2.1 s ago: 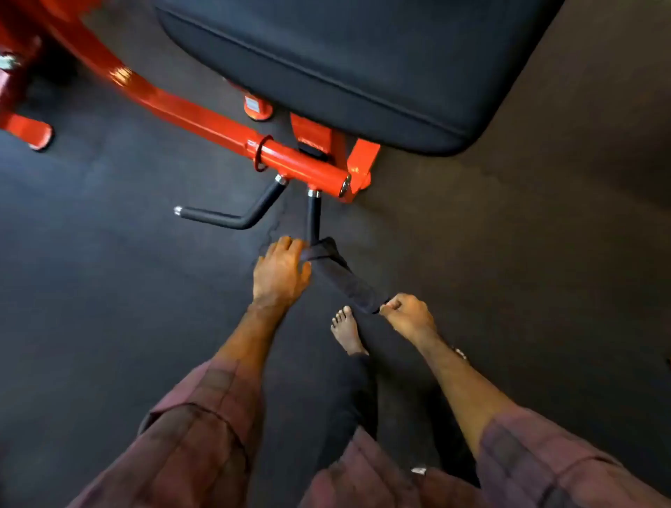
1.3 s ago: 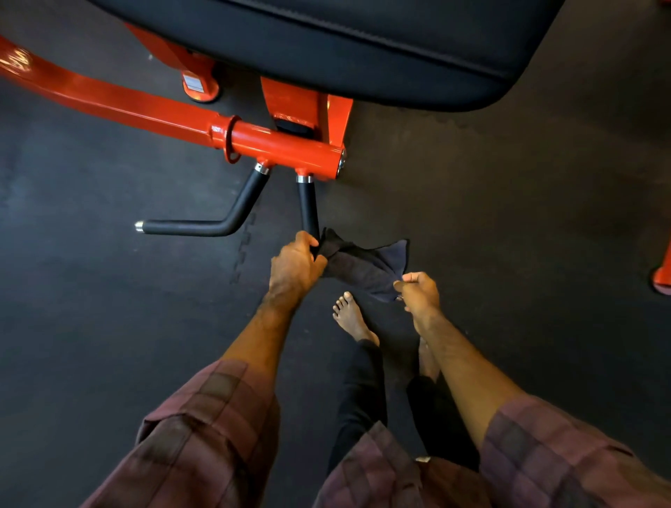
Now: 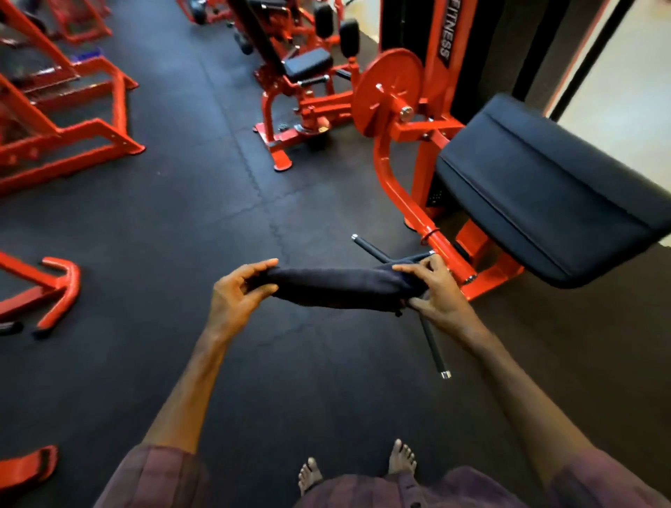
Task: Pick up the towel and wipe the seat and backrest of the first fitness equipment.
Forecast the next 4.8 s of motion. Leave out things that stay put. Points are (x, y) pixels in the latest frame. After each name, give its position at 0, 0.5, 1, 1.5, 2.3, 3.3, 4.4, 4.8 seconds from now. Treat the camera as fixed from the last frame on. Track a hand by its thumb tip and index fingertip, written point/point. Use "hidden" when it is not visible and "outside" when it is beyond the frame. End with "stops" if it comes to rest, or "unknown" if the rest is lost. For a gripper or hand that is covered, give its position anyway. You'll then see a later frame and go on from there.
dark navy towel with purple underside: (338, 287) (303, 319) (338, 340) (480, 435) hidden hidden outside outside
left hand: (273, 289)/(270, 262) (240, 301)/(243, 277) (259, 308)/(268, 280) (392, 348)/(401, 321) outside unknown
right hand: (408, 303)/(396, 270) (375, 329)/(380, 302) (443, 376)/(441, 357) outside unknown

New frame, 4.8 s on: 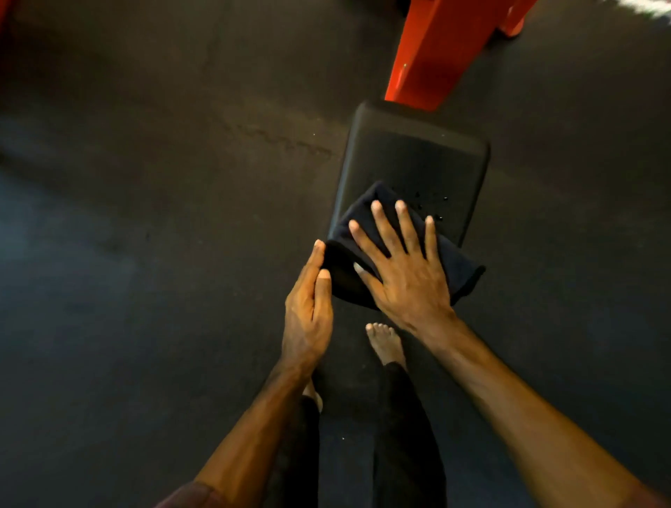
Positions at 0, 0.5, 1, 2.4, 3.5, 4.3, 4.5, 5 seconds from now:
dark navy towel with purple underside: (398, 249) (390, 250) (392, 243) (435, 255) (448, 206) (460, 157) (458, 176) (457, 157)
left hand: (321, 273)/(318, 247) (323, 279)/(318, 256) (330, 284)/(318, 263) (343, 227)/(324, 206) (343, 226)/(324, 201) stops
right hand: (358, 267)/(358, 219) (362, 292)/(342, 243) (376, 289)/(352, 249) (423, 290)/(424, 242) (417, 236)/(422, 192) (416, 166)/(431, 122) (439, 204)/(446, 157) (438, 169)/(448, 124)

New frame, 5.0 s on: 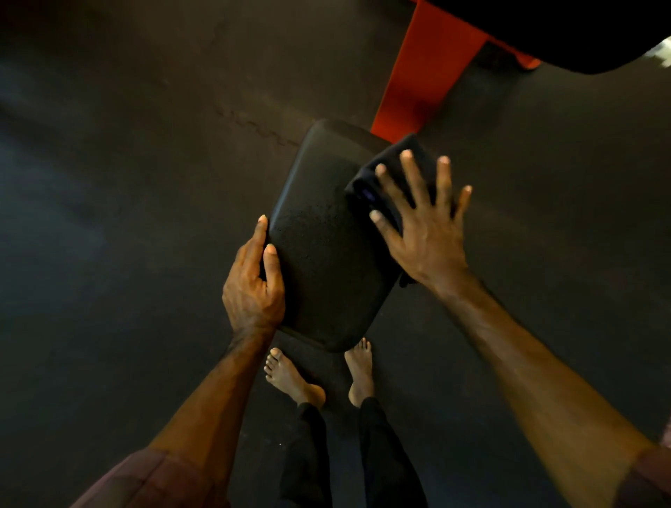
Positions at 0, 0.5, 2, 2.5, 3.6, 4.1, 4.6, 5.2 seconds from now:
dark navy towel with purple underside: (401, 197) (399, 175) (341, 154) (311, 182) (305, 168) (260, 250) (256, 286) (270, 286)
left hand: (268, 248)/(256, 219) (268, 248)/(256, 220) (266, 247)/(255, 219) (265, 247)/(259, 223) (258, 254)/(254, 237) (242, 318)/(248, 305) (228, 348)/(229, 334) (198, 355)/(196, 337)
right hand: (379, 205)/(396, 161) (383, 170)/(403, 132) (293, 166)/(296, 120) (276, 213)/(262, 171) (254, 188)/(266, 165) (217, 279)/(217, 245) (254, 327)/(223, 292) (269, 338)/(257, 316)

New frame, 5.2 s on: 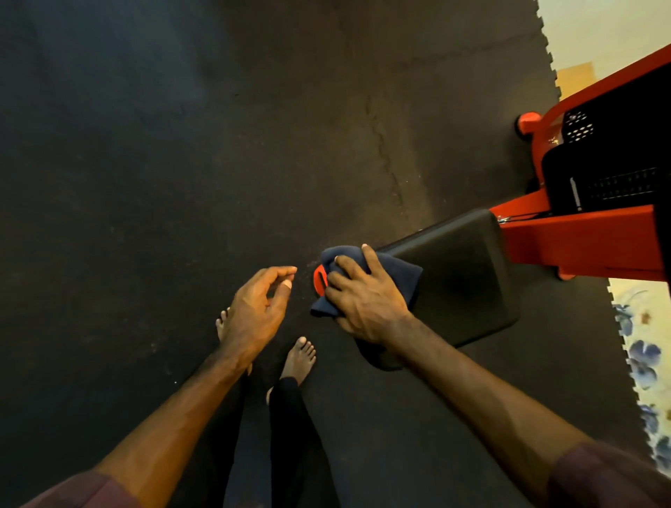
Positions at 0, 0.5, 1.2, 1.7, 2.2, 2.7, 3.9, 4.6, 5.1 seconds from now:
dark navy towel with purple underside: (367, 279) (383, 259) (433, 236) (486, 216) (498, 237) (511, 280) (443, 354) (461, 344) (362, 301)
left hand: (286, 281)/(293, 267) (313, 272)/(316, 254) (382, 240)/(382, 236) (431, 238)/(431, 223) (452, 233)/(451, 215) (455, 237)/(456, 214) (445, 242)/(449, 216) (440, 240)/(446, 216) (439, 240)/(448, 216)
right hand: (336, 313)/(333, 289) (348, 269)/(353, 255) (407, 236)/(413, 230) (474, 214)/(478, 201) (502, 239)/(508, 222) (518, 271)/(523, 256) (455, 345)/(472, 353) (479, 343)/(480, 351) (369, 300)/(360, 335)

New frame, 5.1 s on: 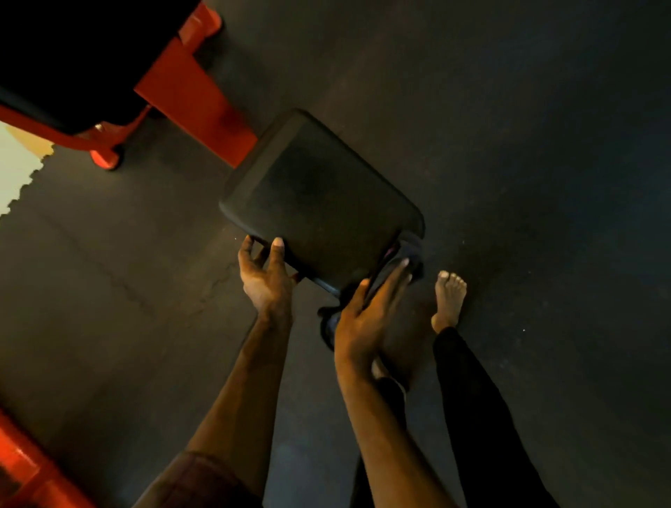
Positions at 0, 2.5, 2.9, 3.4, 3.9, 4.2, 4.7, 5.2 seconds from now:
dark navy towel with purple underside: (375, 288) hidden hidden hidden outside hidden outside outside

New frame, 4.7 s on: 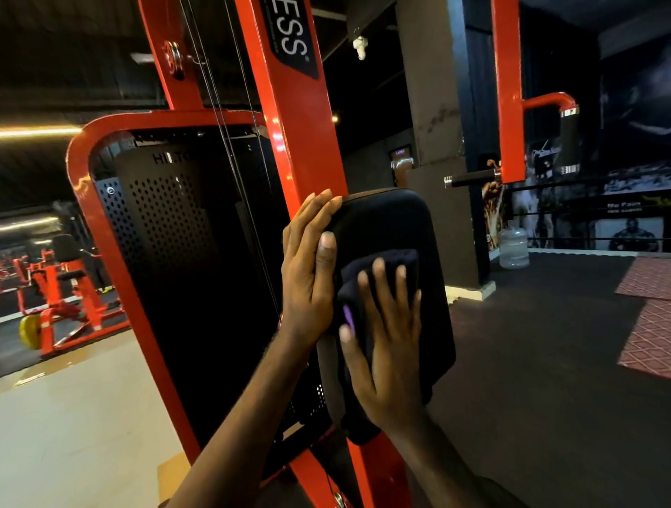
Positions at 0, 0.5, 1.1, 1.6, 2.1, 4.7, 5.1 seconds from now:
dark navy towel with purple underside: (380, 309) (418, 301) (423, 272) (425, 320) (435, 352) hidden (449, 332)
left hand: (325, 237)/(332, 204) (331, 241)/(328, 208) (335, 269)/(313, 229) (336, 280)/(311, 238) (335, 283)/(310, 243) unknown
right hand: (356, 325)/(377, 277) (401, 293)/(423, 254) (404, 264)/(426, 227) (404, 321)/(429, 280) (424, 342)/(456, 310) unknown

